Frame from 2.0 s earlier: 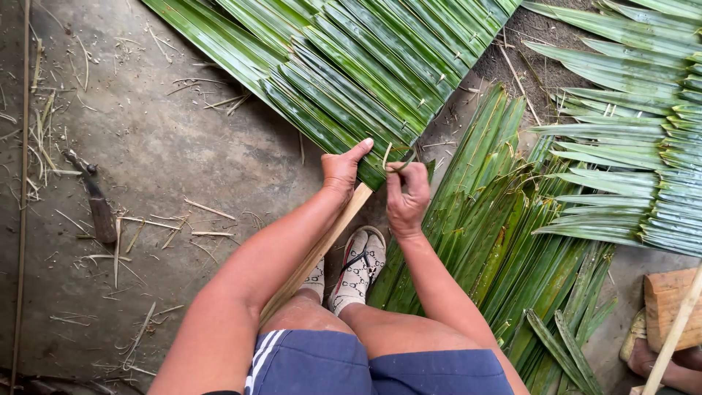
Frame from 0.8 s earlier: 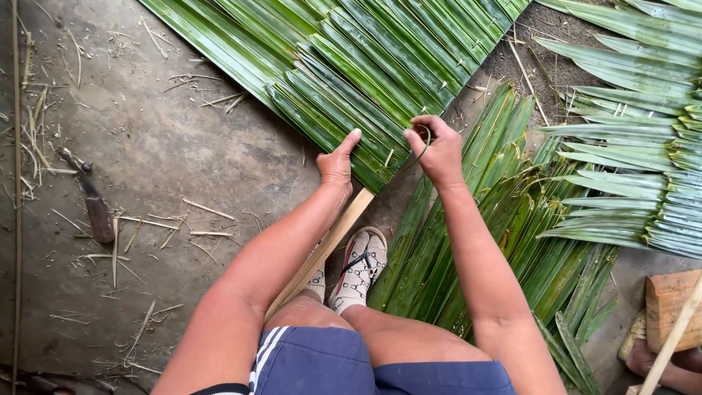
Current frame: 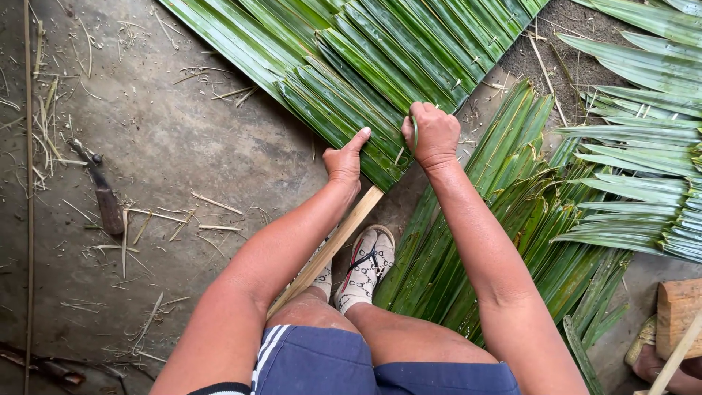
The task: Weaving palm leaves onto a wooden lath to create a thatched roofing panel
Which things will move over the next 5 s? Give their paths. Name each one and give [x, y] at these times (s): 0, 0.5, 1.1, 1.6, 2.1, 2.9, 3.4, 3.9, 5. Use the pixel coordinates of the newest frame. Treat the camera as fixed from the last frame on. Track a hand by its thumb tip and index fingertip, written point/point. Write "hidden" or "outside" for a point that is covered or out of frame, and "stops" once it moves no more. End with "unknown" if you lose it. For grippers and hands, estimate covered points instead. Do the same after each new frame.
palm thatch panel on wooden lath: [382, 75] [382, 75] [383, 72] [377, 73] [379, 71] [373, 78] [396, 47] [414, 42] [395, 75]
thin stitching strip: [415, 132] [437, 146] [419, 156] [397, 166] [397, 168] [377, 144] [467, 116] stops
left hand: [369, 133]/[350, 141] [388, 156]/[375, 161] [391, 158]/[377, 161] [391, 155]/[376, 160] [389, 159]/[374, 165] [381, 161]/[370, 164] [379, 167]/[376, 177] [380, 255]/[360, 255] [386, 280]/[374, 288]
right hand: [407, 120]/[416, 118] [424, 120]/[422, 113] [423, 156]/[423, 151] [391, 171]/[390, 170] [390, 178]/[389, 181] [372, 195]/[369, 212] [369, 216]/[386, 189] [424, 188]/[439, 154] [381, 266]/[378, 257]

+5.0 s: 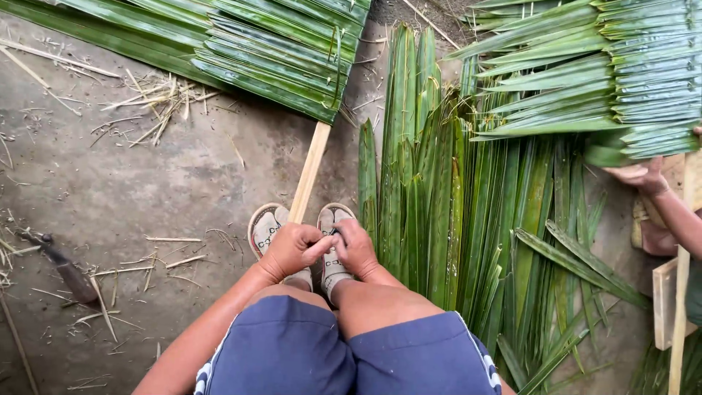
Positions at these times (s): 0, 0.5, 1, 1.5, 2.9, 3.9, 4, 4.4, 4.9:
pair of long palm leaves: hidden hidden [417, 244] [410, 217] [387, 224] [355, 208] [352, 207] [340, 208] [339, 147]
left hand: [331, 240]/[324, 252] [330, 248]/[332, 229] [325, 265]/[331, 247] [345, 224]/[352, 212] [374, 206]/[366, 189] [359, 205]/[354, 202] [356, 206]/[351, 202] [345, 197]/[342, 199] [247, 122]/[246, 133]
right hand: [338, 236]/[332, 229] [459, 234]/[474, 225] [379, 258]/[402, 233] [425, 230]/[421, 218] [388, 236]/[390, 217] [365, 189]/[368, 184] [361, 189]/[365, 185] [348, 189]/[351, 183] [337, 141]/[331, 128]

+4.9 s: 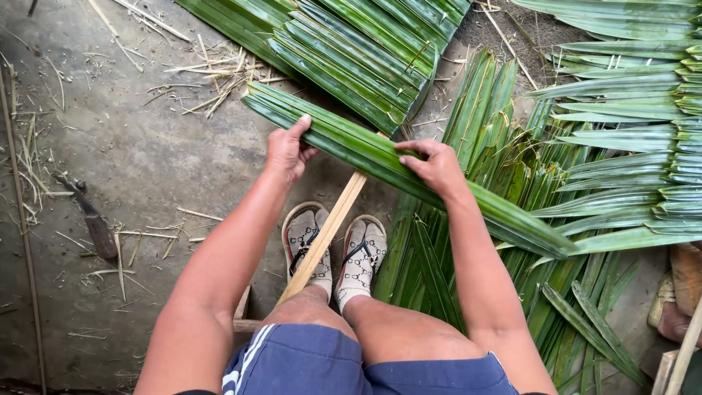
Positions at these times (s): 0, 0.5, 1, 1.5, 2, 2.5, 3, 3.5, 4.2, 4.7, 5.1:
pair of long palm leaves: [400, 167] [399, 164] [400, 166] [399, 166] [410, 171] [406, 175] [417, 178] [352, 138] [261, 72] [268, 117] [271, 106]
left hand: [309, 116]/[305, 125] [312, 102]/[305, 110] [316, 103]/[309, 112] [318, 100]/[310, 109] [332, 113]/[323, 121] [374, 143]/[364, 145] [366, 148]/[357, 152] [373, 146]/[357, 153] [314, 79]/[294, 78] [292, 107]/[283, 117] [300, 97]/[291, 106]
right hand: [399, 159]/[397, 145] [391, 154]/[388, 140] [395, 155]/[391, 143] [394, 155]/[390, 142] [396, 154]/[391, 142] [395, 156]/[389, 144] [392, 164]/[393, 152] [381, 139]/[386, 142] [383, 140]/[386, 141] [392, 146]/[387, 145] [391, 143]/[387, 141]

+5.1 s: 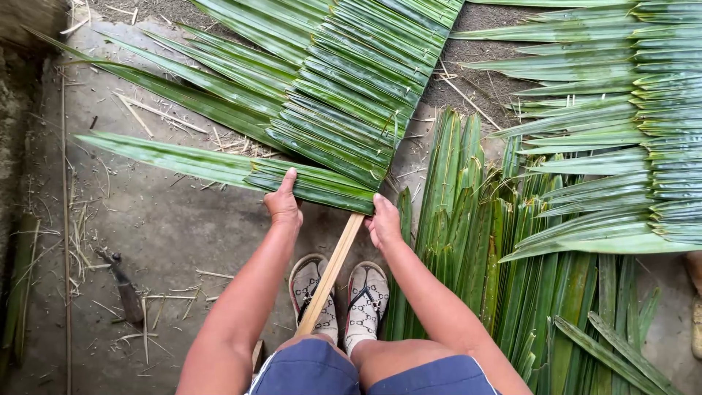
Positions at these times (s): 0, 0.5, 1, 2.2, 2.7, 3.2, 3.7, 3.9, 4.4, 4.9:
palm thatch panel on wooden lath: [353, 90] [353, 95] [347, 105] [347, 106] [341, 106] [325, 101] [326, 103] [325, 104] [325, 108] [326, 110]
thin stitching strip: [395, 132] [395, 132] [394, 136] [368, 194] [354, 196] [364, 143] [363, 158] [365, 158] [377, 178] [374, 179]
pair of long palm leaves: [269, 178] [272, 163] [273, 158] [272, 160] [268, 158] [255, 141] [258, 146] stops
left hand: [293, 168]/[286, 176] [352, 173]/[337, 182] [350, 173]/[336, 182] [352, 174]/[340, 182] [352, 171]/[339, 178] [342, 148]/[327, 152] stops
right hand: [377, 196]/[375, 195] [374, 184]/[379, 185] [398, 154]/[399, 146] [370, 179]/[372, 180] [364, 182]/[366, 180] [365, 171]/[365, 165] [367, 205]/[370, 193] [364, 194]/[362, 184] [354, 188]/[356, 176] [346, 187]/[349, 178]

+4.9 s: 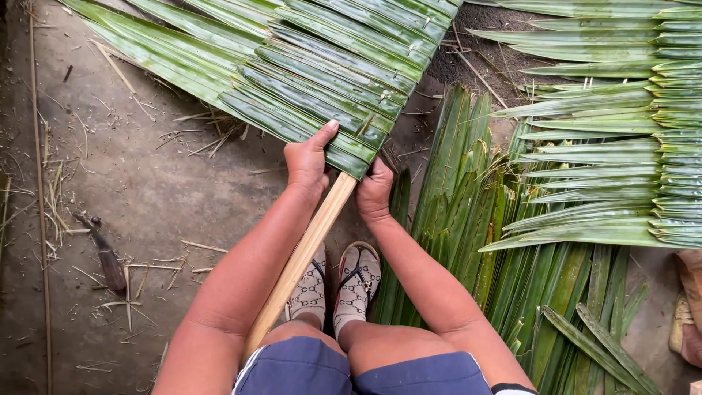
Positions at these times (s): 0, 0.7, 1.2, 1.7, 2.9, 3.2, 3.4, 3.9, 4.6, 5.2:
palm thatch panel on wooden lath: [329, 75] [328, 70] [333, 77] [335, 80] [333, 84] [336, 86] [337, 85] [334, 87] [334, 95] [325, 105]
thin stitching strip: [378, 151] [381, 147] [371, 163] [359, 182] [378, 152] [366, 167] [360, 171] [365, 156] [349, 158] [347, 155]
pair of long palm leaves: [252, 112] [252, 111] [260, 125] [265, 131] [264, 133] [267, 134] [266, 132] [265, 132] [265, 127] [262, 125]
left hand: [341, 117]/[328, 123] [339, 117]/[326, 125] [347, 136]/[333, 143] [346, 149]/[334, 156] [358, 154]/[345, 163] [358, 156]/[346, 164] [357, 158]/[343, 166] [358, 165]/[351, 173] [357, 160]/[346, 170] [315, 202]/[310, 199]
right hand: [346, 159]/[349, 150] [371, 159]/[376, 148] [368, 165]/[370, 165] [357, 193]/[355, 191] [379, 149]/[382, 140] [356, 173]/[358, 167] [354, 175]/[356, 180] [353, 178]/[350, 185] [340, 193]/[342, 208] [415, 269]/[425, 257]

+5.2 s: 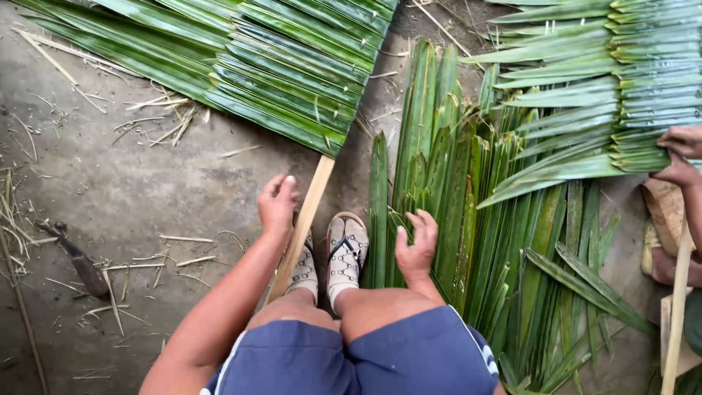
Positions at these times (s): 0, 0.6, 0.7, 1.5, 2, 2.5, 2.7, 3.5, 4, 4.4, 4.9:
long palm leaf: hidden [477, 232] [481, 210] [482, 228] [492, 207] [505, 270] stops
long glossy palm leaf: hidden hidden hidden hidden hidden [377, 241] [362, 251] [356, 260] [371, 276] [370, 278] [363, 276]
dark green palm leaf: hidden hidden hidden hidden hidden hidden [369, 236] [377, 245] [482, 189] [462, 220] [462, 220]
narrow palm leaf: hidden hidden hidden hidden hidden hidden hidden hidden hidden [501, 290] [521, 241]
left hand: [292, 176]/[286, 175] [311, 214]/[313, 202] [312, 217]/[315, 205] [320, 232]/[322, 218] [325, 232]/[329, 219] [383, 238]/[361, 213] [360, 250]/[354, 238] [360, 264]/[361, 250] [349, 250]/[352, 236] [344, 251]/[351, 234] [342, 252]/[348, 234]
right hand: [401, 228]/[408, 215] [453, 244]/[459, 234] [462, 242]/[467, 233] [486, 232]/[499, 217] [480, 239]/[500, 227] [426, 299]/[413, 284] [405, 284]/[404, 264] [394, 310]/[400, 280] [483, 257]/[524, 236] [489, 299]/[509, 300] [528, 249]/[524, 246]

